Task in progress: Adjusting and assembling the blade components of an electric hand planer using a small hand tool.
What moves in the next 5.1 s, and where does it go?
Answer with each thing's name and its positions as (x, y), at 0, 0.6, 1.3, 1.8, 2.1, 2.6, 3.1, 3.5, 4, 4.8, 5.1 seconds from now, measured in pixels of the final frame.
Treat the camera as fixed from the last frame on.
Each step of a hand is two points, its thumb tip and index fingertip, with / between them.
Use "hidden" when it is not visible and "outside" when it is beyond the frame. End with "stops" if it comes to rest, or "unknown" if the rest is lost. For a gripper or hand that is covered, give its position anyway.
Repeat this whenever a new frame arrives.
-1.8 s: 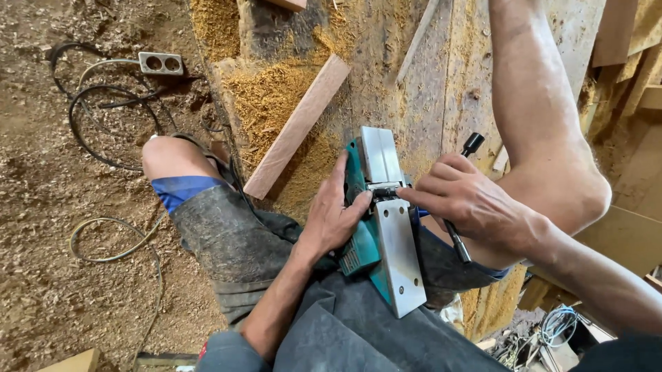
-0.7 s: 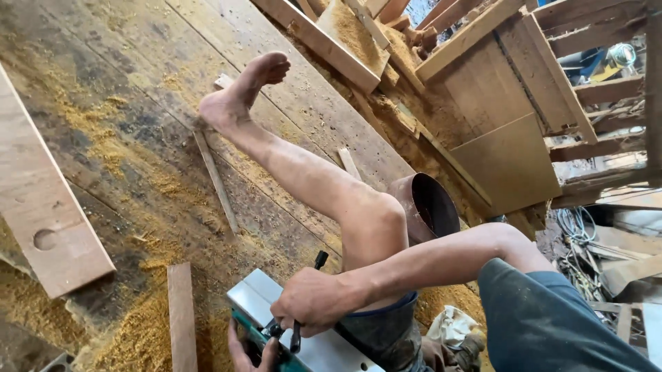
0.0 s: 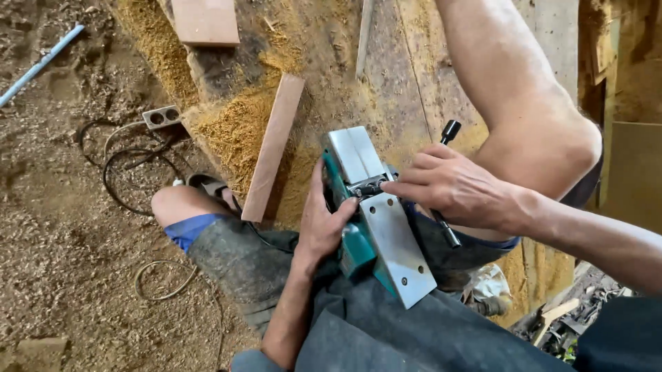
teal electric hand planer: (372, 210) (353, 212) (358, 207) (359, 209) (377, 201) (388, 202) (387, 200) (383, 197) (381, 194) (380, 189) (383, 188)
black three-way socket wrench: (428, 186) (394, 183) (397, 184) (403, 189) (583, 192) (471, 174) (457, 173) (452, 173) (446, 159) (446, 159) (448, 152)
left hand: (359, 198)/(321, 156) (339, 200)/(310, 157) (346, 196)/(316, 152) (346, 196)/(322, 156) (368, 186)/(331, 147) (371, 194)/(330, 151) (372, 195)/(330, 151) (369, 188)/(327, 148) (376, 179)/(322, 146) (373, 180)/(321, 142) (373, 181)/(326, 145)
right hand: (400, 194)/(385, 186) (390, 199)/(385, 198) (377, 198)/(368, 184) (379, 194)/(370, 181) (447, 217)/(441, 211) (442, 184)/(434, 176) (429, 180)/(425, 178) (421, 174)/(414, 173) (430, 163)/(412, 162) (407, 166)/(404, 162) (417, 149)/(405, 150)

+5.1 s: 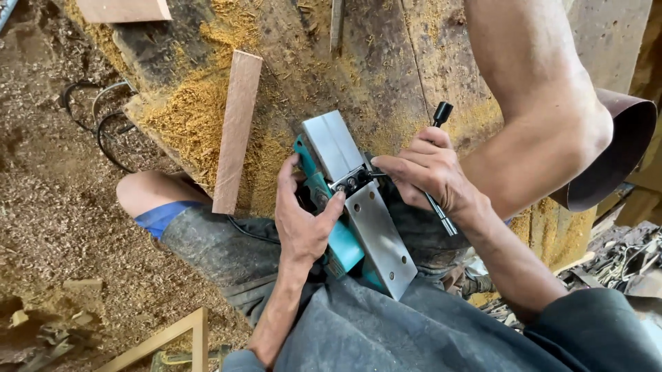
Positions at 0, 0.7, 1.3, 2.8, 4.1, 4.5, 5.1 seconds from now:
teal electric hand planer: (355, 200) (356, 209) (355, 212) (329, 178) (367, 236) (382, 256) (399, 280)
black three-way socket wrench: (422, 170) (440, 187) (416, 186) (399, 177) (430, 222) (427, 231) (452, 257)
left hand: (343, 195)/(295, 153) (345, 200)/(300, 164) (343, 202)/(299, 166) (312, 171)/(279, 145) (379, 306)/(376, 269) unknown
right hand: (388, 166)/(375, 166) (413, 195)/(401, 182) (397, 200)/(379, 191) (385, 197)/(385, 191) (414, 227)/(405, 199) (408, 237)/(403, 215) (431, 264)/(419, 232)

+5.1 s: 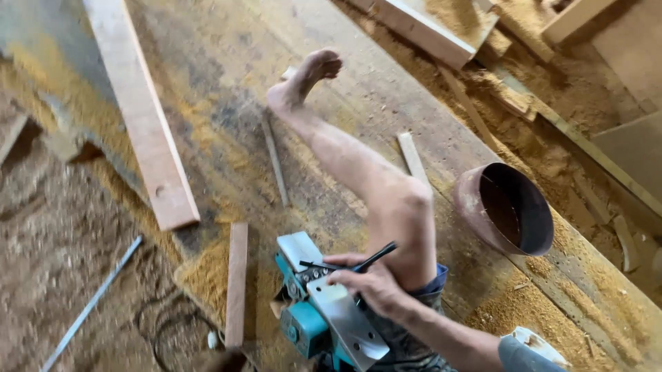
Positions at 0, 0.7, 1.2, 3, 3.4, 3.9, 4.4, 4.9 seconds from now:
teal electric hand planer: (322, 296) (314, 282) (309, 283) (317, 287) (316, 281) (315, 280) (311, 272) (317, 282)
black three-way socket wrench: (356, 269) (331, 248) (320, 246) (365, 235) (344, 242) (345, 243) (338, 242) (348, 235)
right hand: (335, 273)/(326, 257) (316, 261)/(313, 262) (310, 266)/(306, 264) (347, 238)/(345, 238) (325, 253)/(328, 253) (323, 259)/(328, 255) (318, 249)/(321, 251) (329, 250)/(332, 248)

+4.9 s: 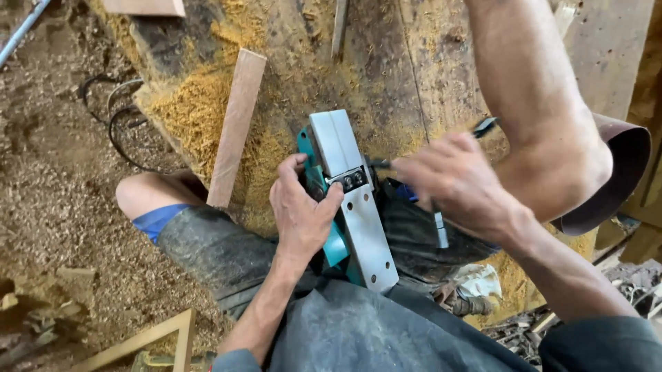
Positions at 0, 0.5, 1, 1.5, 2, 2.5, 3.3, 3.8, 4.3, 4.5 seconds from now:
teal electric hand planer: (349, 200) (347, 197) (342, 193) (340, 188) (345, 202) (343, 207) (331, 177) (350, 195) stops
black three-way socket wrench: (434, 174) (413, 182) (403, 169) (399, 170) (420, 184) (401, 193) (402, 193) (468, 161) (419, 180) (414, 176)
left hand: (341, 188)/(305, 158) (338, 189)/(304, 158) (336, 184)/(304, 153) (333, 180)/(305, 162) (330, 189)/(304, 159) (326, 191)/(301, 162) (343, 177)/(292, 146) (338, 189)/(302, 146) (335, 189)/(301, 142) (335, 188)/(301, 139)
right hand: (395, 182)/(396, 175) (390, 200)/(374, 181) (359, 177)/(363, 169) (358, 170)/(357, 165) (392, 180)/(386, 176) (369, 198)/(364, 189) (369, 194)/(372, 199) (425, 176)/(424, 168) (390, 185)/(384, 176) (393, 182)/(378, 172)

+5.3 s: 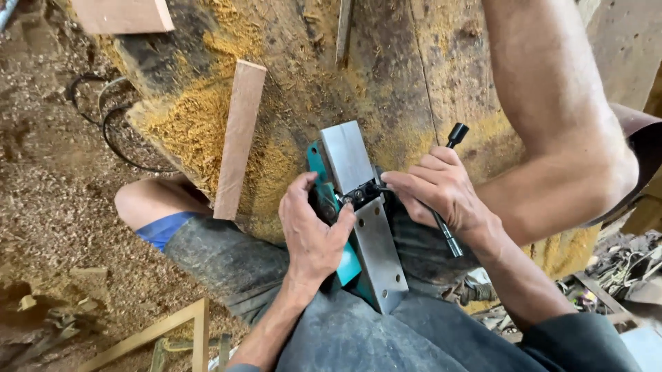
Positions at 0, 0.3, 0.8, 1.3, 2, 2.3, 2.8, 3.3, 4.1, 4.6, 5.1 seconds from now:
teal electric hand planer: (359, 213) (355, 208) (355, 208) (354, 207) (358, 219) (352, 224) (358, 235) (355, 233) (357, 228) (361, 232) (365, 225)
black three-way socket wrench: (430, 190) (425, 194) (424, 192) (425, 189) (424, 200) (593, 221) (430, 214) (424, 217) (444, 249) (440, 238) (441, 236)
left hand: (349, 210)/(314, 173) (350, 207)/(311, 168) (347, 208)/(312, 167) (346, 205)/(311, 164) (351, 209)/(316, 178) (339, 200)/(303, 168) (353, 216)/(301, 172) (352, 223)/(297, 173) (352, 221)/(301, 168) (357, 219)/(312, 165) (350, 215)/(320, 167)
right hand: (390, 184)/(386, 181) (398, 194)/(398, 190) (404, 207)/(388, 191) (388, 195)/(384, 192) (381, 207)/(381, 194) (584, 184)/(601, 151) (431, 196)/(419, 215) (429, 206)/(416, 194) (423, 242)/(412, 234) (411, 240)/(395, 233) (406, 241)/(398, 240)

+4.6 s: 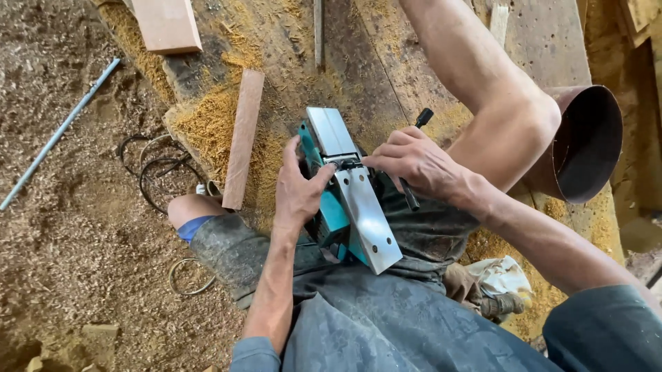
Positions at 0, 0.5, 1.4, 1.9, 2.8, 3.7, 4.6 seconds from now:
teal electric hand planer: (345, 186) (353, 189) (326, 193) (328, 181) stops
black three-way socket wrench: (401, 160) (401, 157) (370, 160) (404, 150) (384, 137) (370, 139) (378, 139)
left hand: (336, 165)/(301, 136) (336, 176)/(310, 145) (320, 196)/(280, 167) (319, 194)/(274, 169) (306, 191)/(286, 165) (309, 189)/(287, 163) (329, 179)/(293, 164)
right hand: (377, 164)/(366, 164) (374, 168)/(367, 167) (344, 163)/(345, 162) (377, 154)/(370, 147) (366, 148)/(350, 150) (347, 152)/(342, 154) (355, 154)/(349, 153)

